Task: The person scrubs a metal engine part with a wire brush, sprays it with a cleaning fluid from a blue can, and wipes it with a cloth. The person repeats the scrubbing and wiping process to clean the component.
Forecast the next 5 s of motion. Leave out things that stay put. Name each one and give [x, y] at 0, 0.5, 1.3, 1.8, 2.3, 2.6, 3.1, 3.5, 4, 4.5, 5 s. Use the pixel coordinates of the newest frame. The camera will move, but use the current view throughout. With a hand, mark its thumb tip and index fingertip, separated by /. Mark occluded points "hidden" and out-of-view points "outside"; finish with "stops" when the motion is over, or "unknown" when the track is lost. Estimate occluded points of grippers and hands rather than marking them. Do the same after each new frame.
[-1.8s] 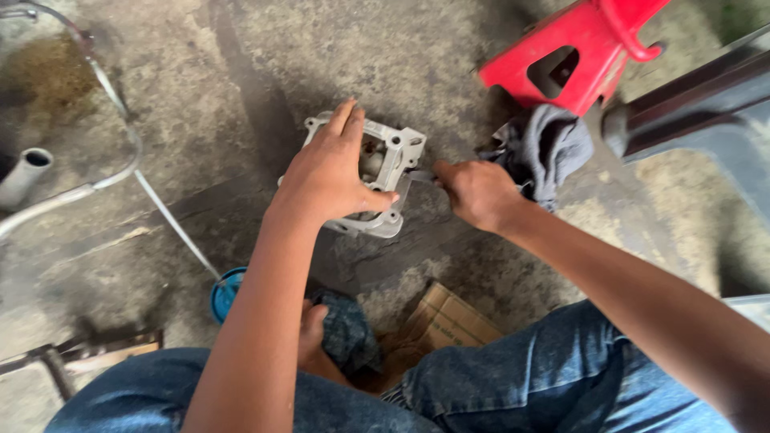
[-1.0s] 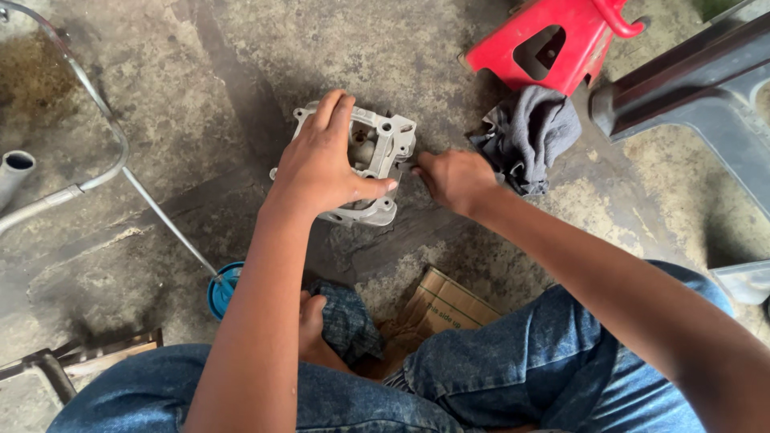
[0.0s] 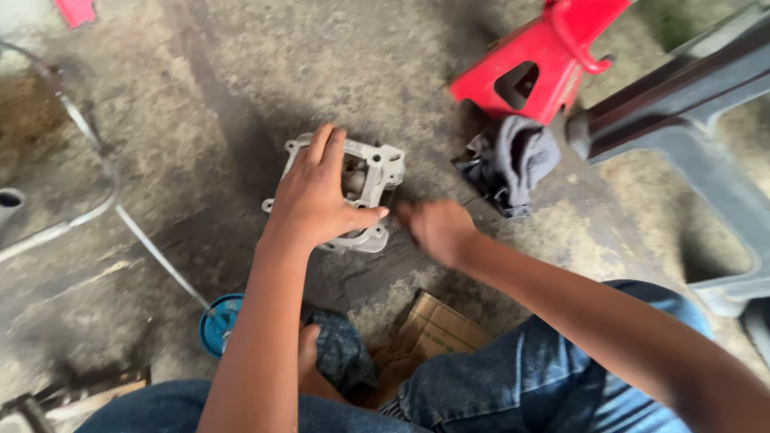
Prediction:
flat metal scraper blade: hidden hidden hidden hidden [447, 208] [440, 200] [433, 224] [401, 187] [407, 199] hidden hidden
left hand: [380, 215]/[337, 131] [370, 210]/[333, 126] [369, 209]/[335, 123] [375, 204]/[336, 123] [371, 211]/[338, 126] [373, 213]/[342, 128] [373, 211]/[342, 125] [371, 212]/[339, 128] [373, 209]/[341, 131] [372, 206]/[339, 128] [346, 154]/[340, 120]
right hand: [415, 224]/[410, 214] [406, 227]/[411, 223] [409, 226]/[410, 223] [428, 224]/[421, 218] [404, 204]/[411, 201] [403, 205]/[406, 188] [408, 234]/[387, 217] [404, 196]/[401, 190] [401, 200]/[404, 199] [411, 216]/[405, 212] [412, 217]/[410, 234]

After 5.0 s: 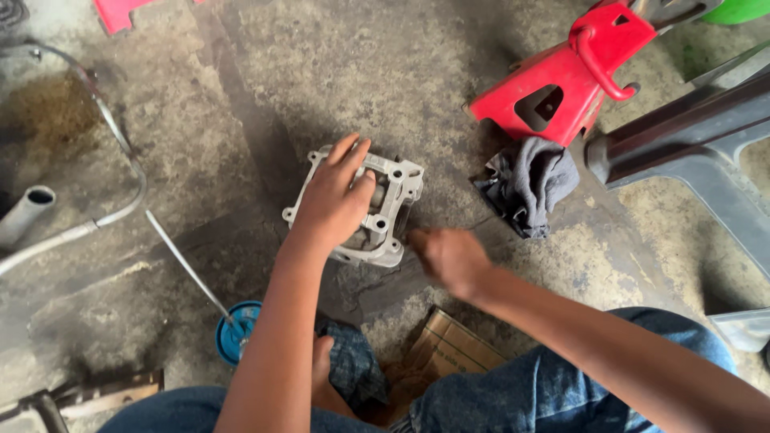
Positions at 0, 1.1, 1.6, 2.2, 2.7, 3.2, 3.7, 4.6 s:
flat metal scraper blade: hidden hidden hidden hidden [399, 238] hidden hidden [448, 189]
left hand: [369, 172]/[365, 138] [359, 179]/[370, 141] [360, 180]/[366, 141] [358, 179]/[360, 138] [357, 182]/[359, 141] [361, 184]/[360, 145] [390, 240]/[366, 135] [367, 237]/[369, 134]
right hand: [429, 236]/[426, 254] [430, 212]/[425, 204] [414, 232]/[410, 231] [432, 222]/[417, 225] [394, 235]/[410, 239] [433, 217]/[438, 220] [436, 197]/[434, 187] [421, 197]/[424, 195]

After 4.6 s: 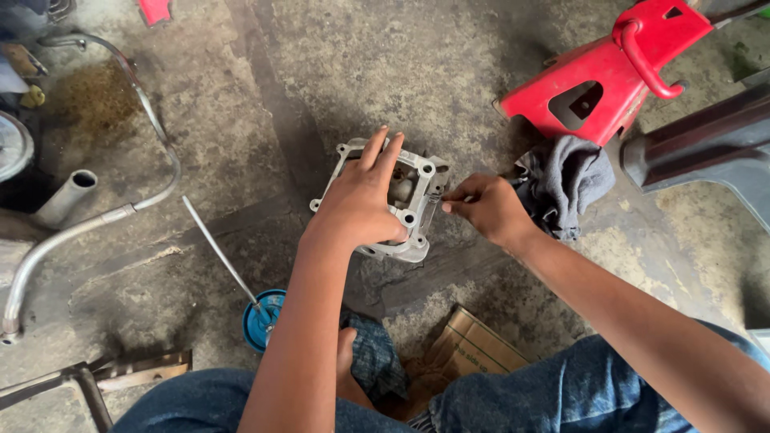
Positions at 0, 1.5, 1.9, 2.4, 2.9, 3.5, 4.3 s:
flat metal scraper blade: [475, 192] [479, 182] [479, 176] [496, 160] [479, 170] [479, 172] [495, 167]
right hand: [447, 199]/[449, 198] [457, 190]/[463, 192] [454, 185]/[460, 180] [467, 172]/[472, 168] [452, 178]/[455, 171] [450, 183]/[453, 177] [473, 178]/[461, 168]

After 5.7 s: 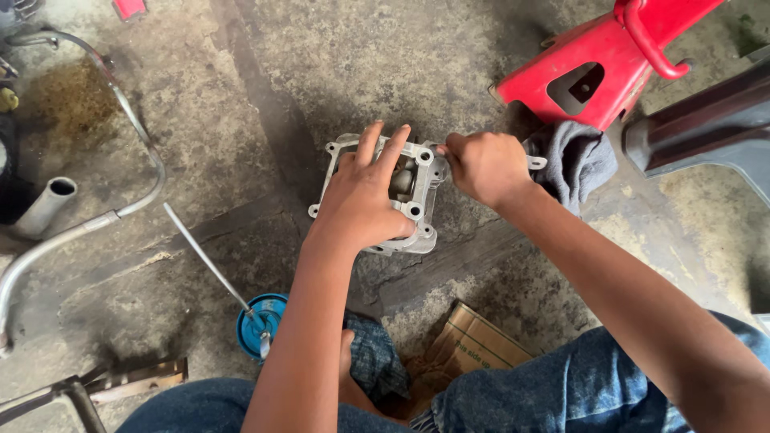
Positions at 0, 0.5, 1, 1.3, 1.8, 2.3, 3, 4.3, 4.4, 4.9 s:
silver engine cylinder head: [381, 194] [386, 197] [393, 202] [391, 214] [385, 217] [383, 217] [386, 216] [385, 213] [391, 214] [398, 209]
flat metal scraper blade: [488, 156] [501, 202] [478, 247] [470, 230] [490, 191] [489, 194] [487, 189] [478, 210] [486, 199] [491, 217]
left hand: [401, 236]/[405, 128] [410, 237]/[396, 121] [444, 198]/[374, 149] [425, 151]/[370, 139] [425, 163]/[391, 171] [421, 163]/[390, 172] [419, 160]/[387, 164] [449, 185]/[395, 131] [442, 229]/[410, 131] [427, 222]/[398, 140]
right hand: [442, 156]/[452, 157] [443, 206]/[461, 214] [452, 252]/[452, 241] [451, 238]/[459, 232] [447, 207]/[455, 201] [445, 225]/[450, 209] [441, 221]/[446, 207] [455, 240]/[453, 232] [462, 215]/[461, 209] [473, 231]/[473, 228]

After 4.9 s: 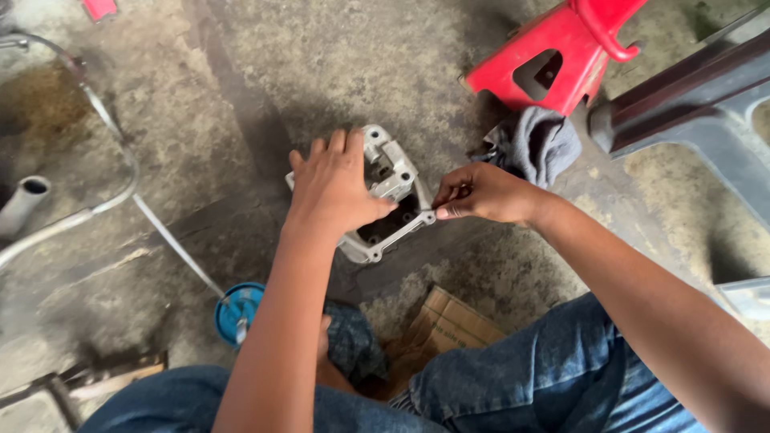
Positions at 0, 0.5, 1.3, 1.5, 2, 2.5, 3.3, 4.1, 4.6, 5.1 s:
flat metal scraper blade: [455, 198] [441, 210] [444, 212] [449, 201] [449, 201] [452, 201] [455, 201] [468, 213] [461, 224] [454, 216]
left hand: [392, 207]/[358, 127] [366, 224]/[369, 141] [371, 224]/[371, 143] [372, 224]/[371, 144] [375, 219]/[374, 143] [374, 221]/[373, 142] [376, 222]/[374, 144] [374, 220]/[374, 142] [381, 219]/[375, 141] [380, 218]/[376, 138]
right hand: [437, 213]/[439, 211] [429, 222]/[430, 220] [423, 226]/[428, 223] [424, 215]/[432, 216] [423, 225]/[428, 222] [425, 228]/[431, 225] [427, 224]/[434, 225] [446, 240]/[456, 240] [442, 233]/[437, 230] [443, 229]/[443, 224]

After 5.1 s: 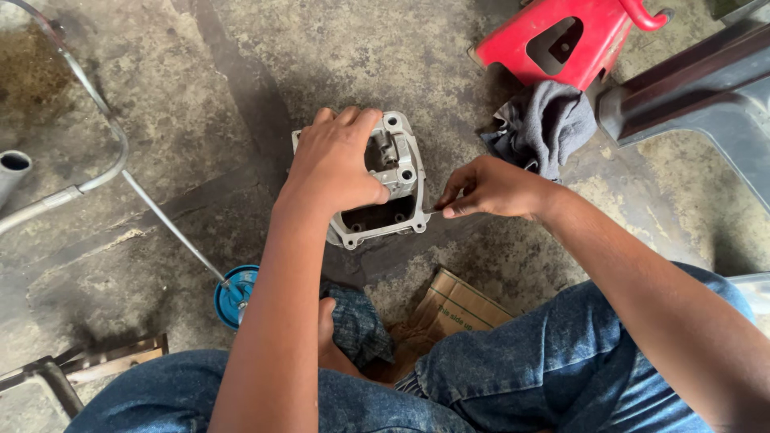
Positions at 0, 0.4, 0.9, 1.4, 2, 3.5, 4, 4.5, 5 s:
silver engine cylinder head: [363, 179] [365, 180] [365, 164] [379, 168] [375, 163] [403, 164] [369, 164] stops
flat metal scraper blade: [455, 200] [471, 174] [505, 170] [524, 144] [512, 150] [540, 156] [554, 151] [486, 193] [472, 200]
left hand: [379, 200]/[375, 117] [380, 197]/[374, 117] [376, 155]/[310, 115] [360, 146]/[330, 138] [358, 131]/[332, 140] [409, 144]/[366, 144] [401, 162]/[341, 105] [383, 159]/[334, 105] [368, 155]/[327, 118]
right hand: [444, 212]/[442, 208] [446, 191]/[444, 188] [467, 185]/[465, 175] [500, 160]/[501, 146] [484, 165]/[480, 150] [489, 168]/[488, 164] [502, 170]/[501, 163] [465, 208]/[465, 194] [245, 333]/[279, 323]

